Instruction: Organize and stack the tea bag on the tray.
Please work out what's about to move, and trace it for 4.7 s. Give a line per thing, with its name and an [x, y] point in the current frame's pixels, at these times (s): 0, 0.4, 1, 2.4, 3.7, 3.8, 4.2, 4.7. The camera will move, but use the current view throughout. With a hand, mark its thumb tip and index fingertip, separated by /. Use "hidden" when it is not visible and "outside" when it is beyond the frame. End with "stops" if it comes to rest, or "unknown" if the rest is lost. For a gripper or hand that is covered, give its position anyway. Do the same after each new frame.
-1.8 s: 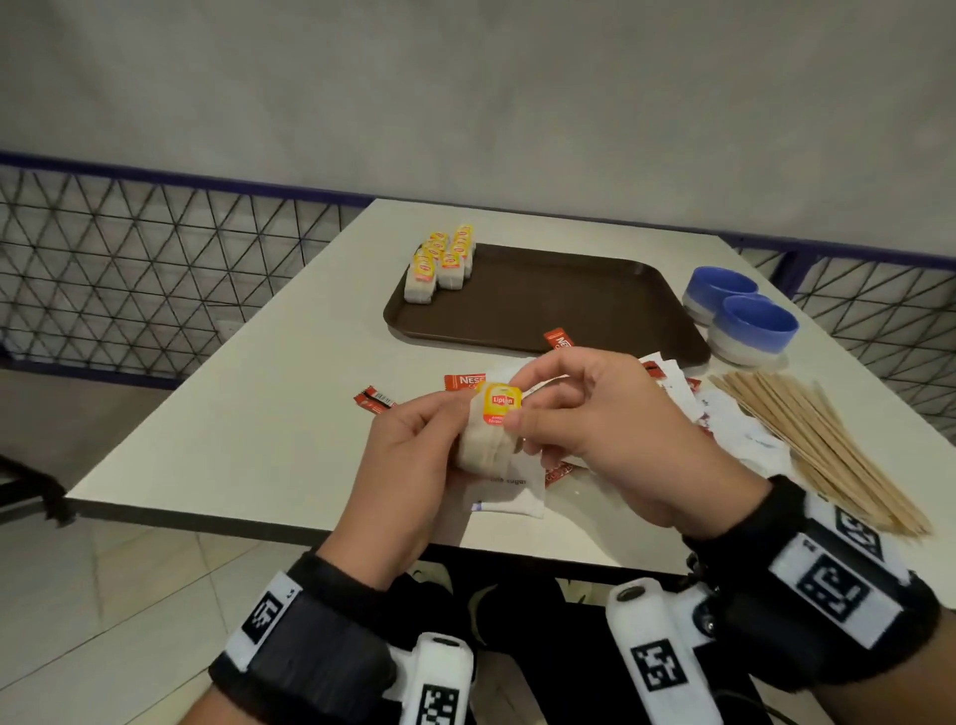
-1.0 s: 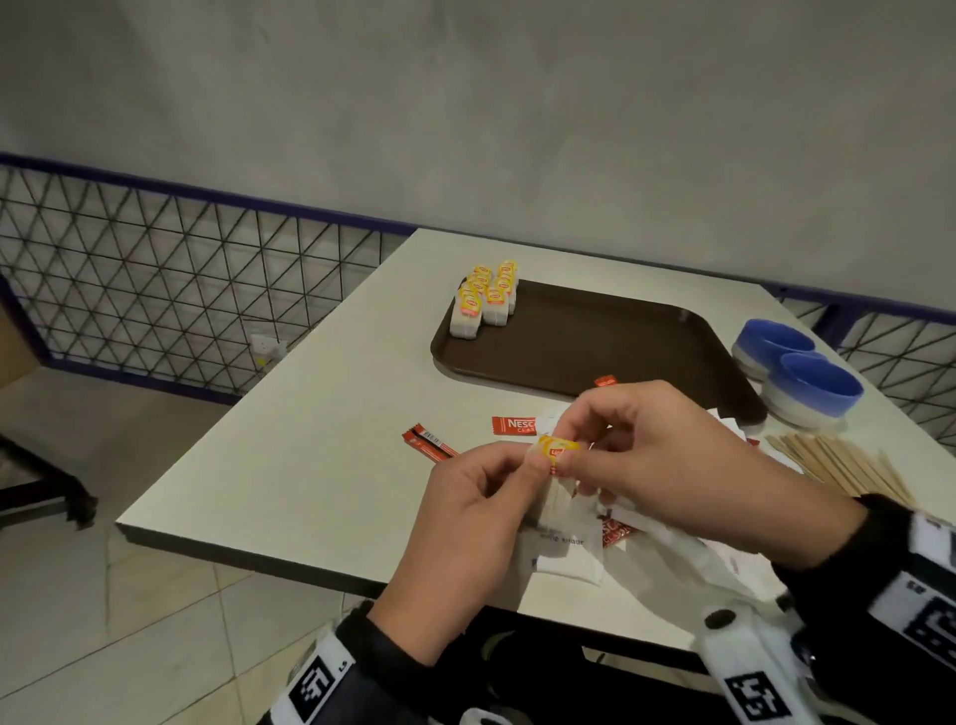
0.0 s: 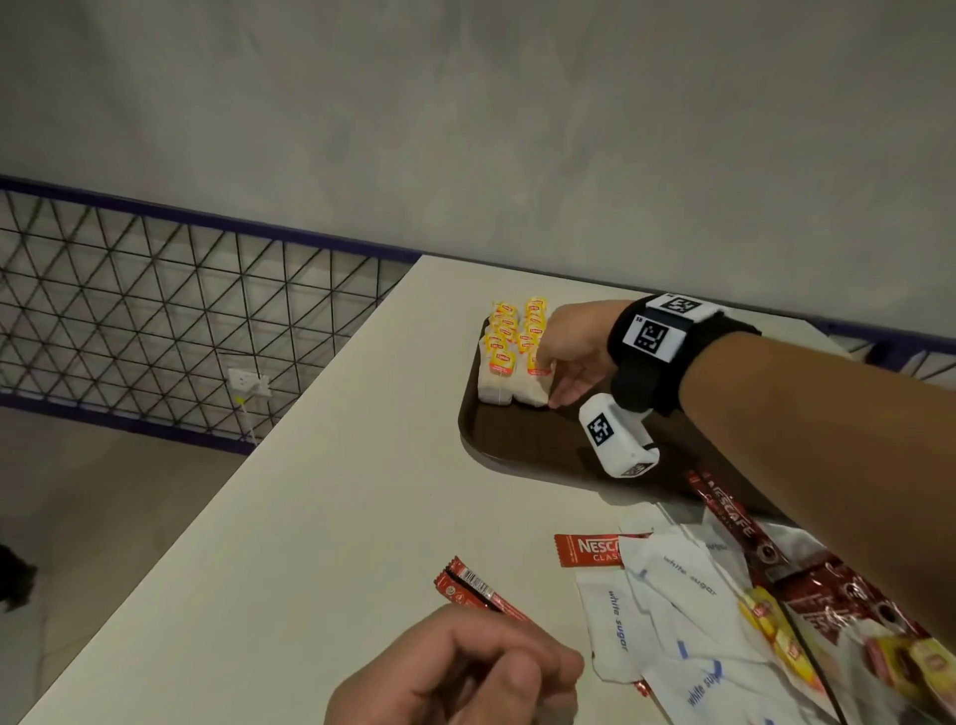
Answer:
pair of Lipton tea bags: [911, 676] [911, 676] [911, 676] outside outside outside outside outside
right hand: [544, 370]/[551, 370] [537, 392]/[547, 383] [622, 365]/[618, 352] outside outside outside outside outside

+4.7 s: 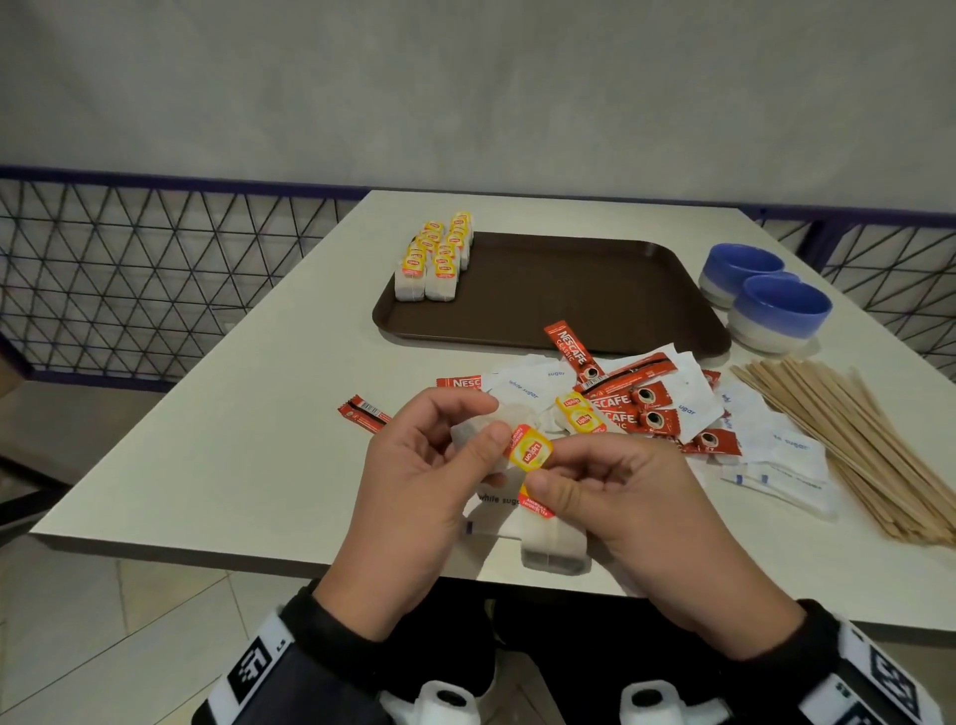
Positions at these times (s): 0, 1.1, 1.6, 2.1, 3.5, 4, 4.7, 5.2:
pair of Lipton tea bags: [532, 481] [547, 468] [546, 467] [501, 453] [507, 418] [501, 384] [421, 291] [408, 301]
left hand: [510, 432]/[499, 413] [532, 464]/[515, 447] [527, 452]/[528, 418] [489, 422]/[480, 413] [505, 442]/[484, 389] [467, 442]/[452, 390] [315, 416]/[326, 422] unknown
right hand: [536, 483]/[526, 464] [555, 444]/[549, 428] [568, 447]/[558, 425] [496, 399]/[499, 390] [518, 401]/[514, 404] [513, 381]/[503, 385] [422, 298]/[420, 280] [412, 310]/[422, 289]

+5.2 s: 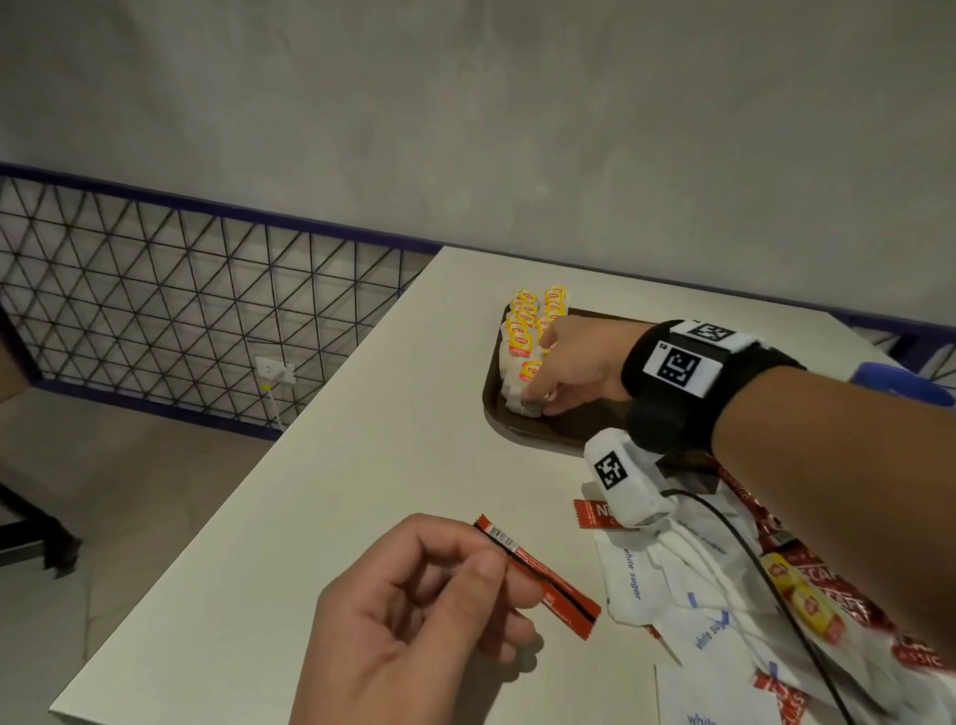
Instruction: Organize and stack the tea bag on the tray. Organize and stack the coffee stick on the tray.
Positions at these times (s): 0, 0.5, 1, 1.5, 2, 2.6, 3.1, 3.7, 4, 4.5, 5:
pair of Lipton tea bags: [814, 613] [814, 613] [814, 613] [859, 634] [894, 608] [545, 554] [556, 561] [583, 390] [561, 382] [554, 388] [559, 392]
right hand: [529, 399]/[534, 374] [522, 388]/[528, 355] [812, 557]/[788, 544] [808, 633]/[800, 582] [870, 584]/[833, 547] [555, 553]/[552, 520] [580, 558]/[559, 541] [586, 387]/[584, 380] [563, 380]/[564, 369] [577, 394]/[568, 379] [677, 427]/[674, 430]

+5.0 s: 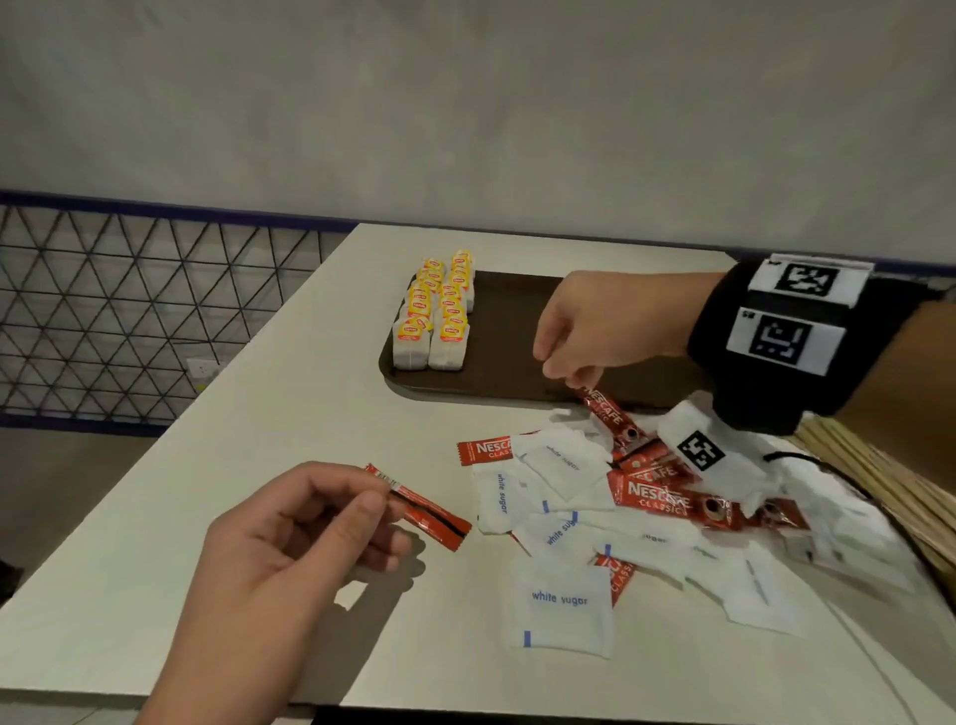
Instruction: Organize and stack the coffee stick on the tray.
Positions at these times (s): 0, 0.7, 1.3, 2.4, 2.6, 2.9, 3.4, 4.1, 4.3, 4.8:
pair of red Nescafe sticks: [672, 495] [634, 475] [662, 513] [616, 533] [630, 549] [630, 553] [607, 607] [583, 592] [603, 557] [589, 567]
red Nescafe coffee stick: [421, 510] [421, 510] [421, 510] [421, 510] [421, 510] [433, 526] [530, 526] [620, 593] [627, 566] [619, 568]
left hand: [372, 512]/[392, 512] [403, 518]/[424, 519] [599, 557]/[587, 520] [458, 487]/[467, 482] [383, 489]/[403, 463] [434, 528]/[452, 502] [520, 521]/[521, 473] [578, 562]/[595, 521] [640, 608]/[588, 501] [594, 579]/[593, 548]
right hand: [542, 364]/[543, 367] [661, 515]/[639, 458] [708, 581]/[722, 561] [696, 570]/[669, 524] [786, 624]/[663, 522] [820, 644]/[663, 529] [724, 692]/[644, 544] [649, 606]/[639, 568] [681, 586]/[659, 540] [653, 597]/[646, 562]

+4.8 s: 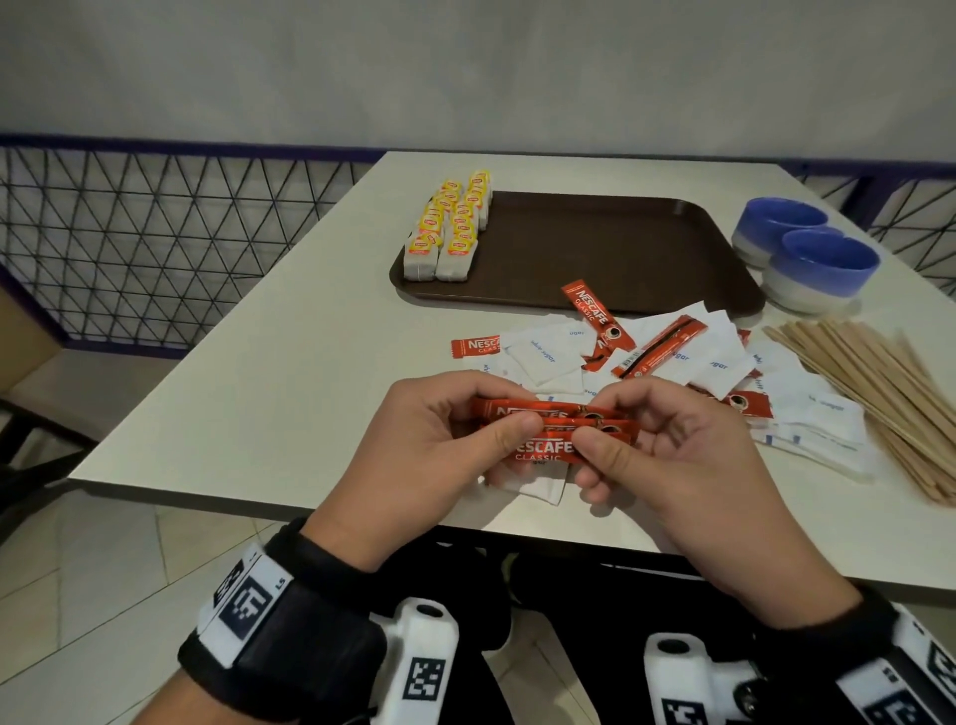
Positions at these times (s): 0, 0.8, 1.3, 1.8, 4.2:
pair of red Nescafe sticks: [556, 439] [558, 439] [550, 397] hidden [525, 202]
red Nescafe coffee stick: [550, 413] [548, 409] [528, 353] hidden [526, 192]
red Nescafe coffee stick: [596, 315] [596, 315] [596, 315] [596, 315] [611, 302]
left hand: [531, 424]/[538, 404] [531, 433]/[536, 395] [492, 389]/[462, 324] unknown
right hand: [584, 442]/[584, 417] [562, 442]/[556, 404] [544, 371]/[521, 358] unknown

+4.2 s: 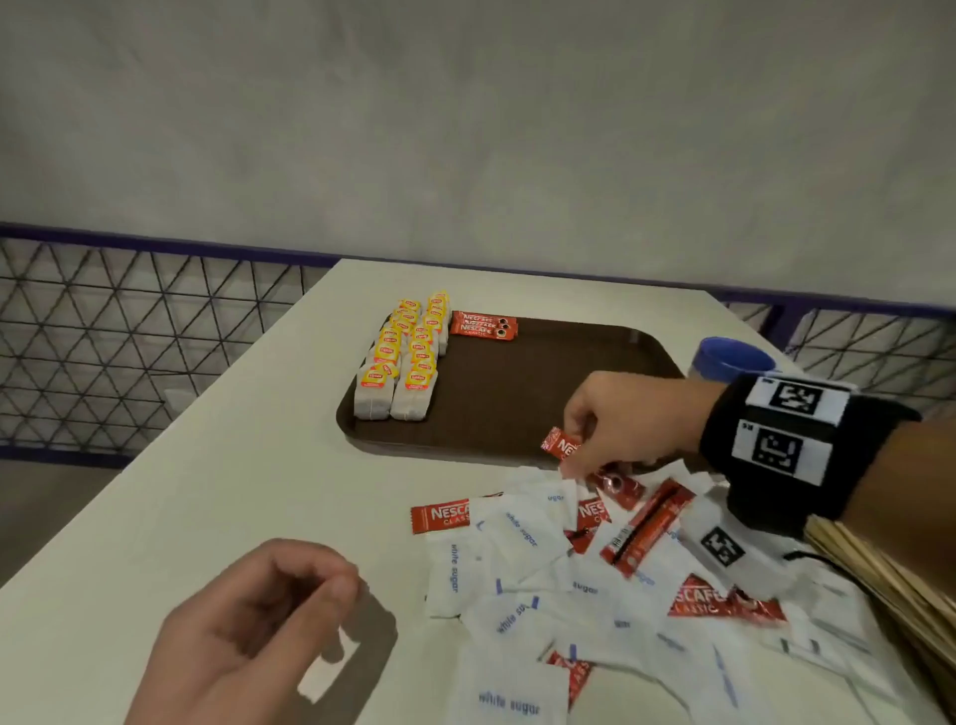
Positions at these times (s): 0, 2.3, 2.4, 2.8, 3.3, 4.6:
red Nescafe coffee stick: [592, 465] hidden hidden [550, 656] [549, 691] hidden
red Nescafe coffee stick: [447, 516] hidden hidden [509, 597] [516, 605] hidden

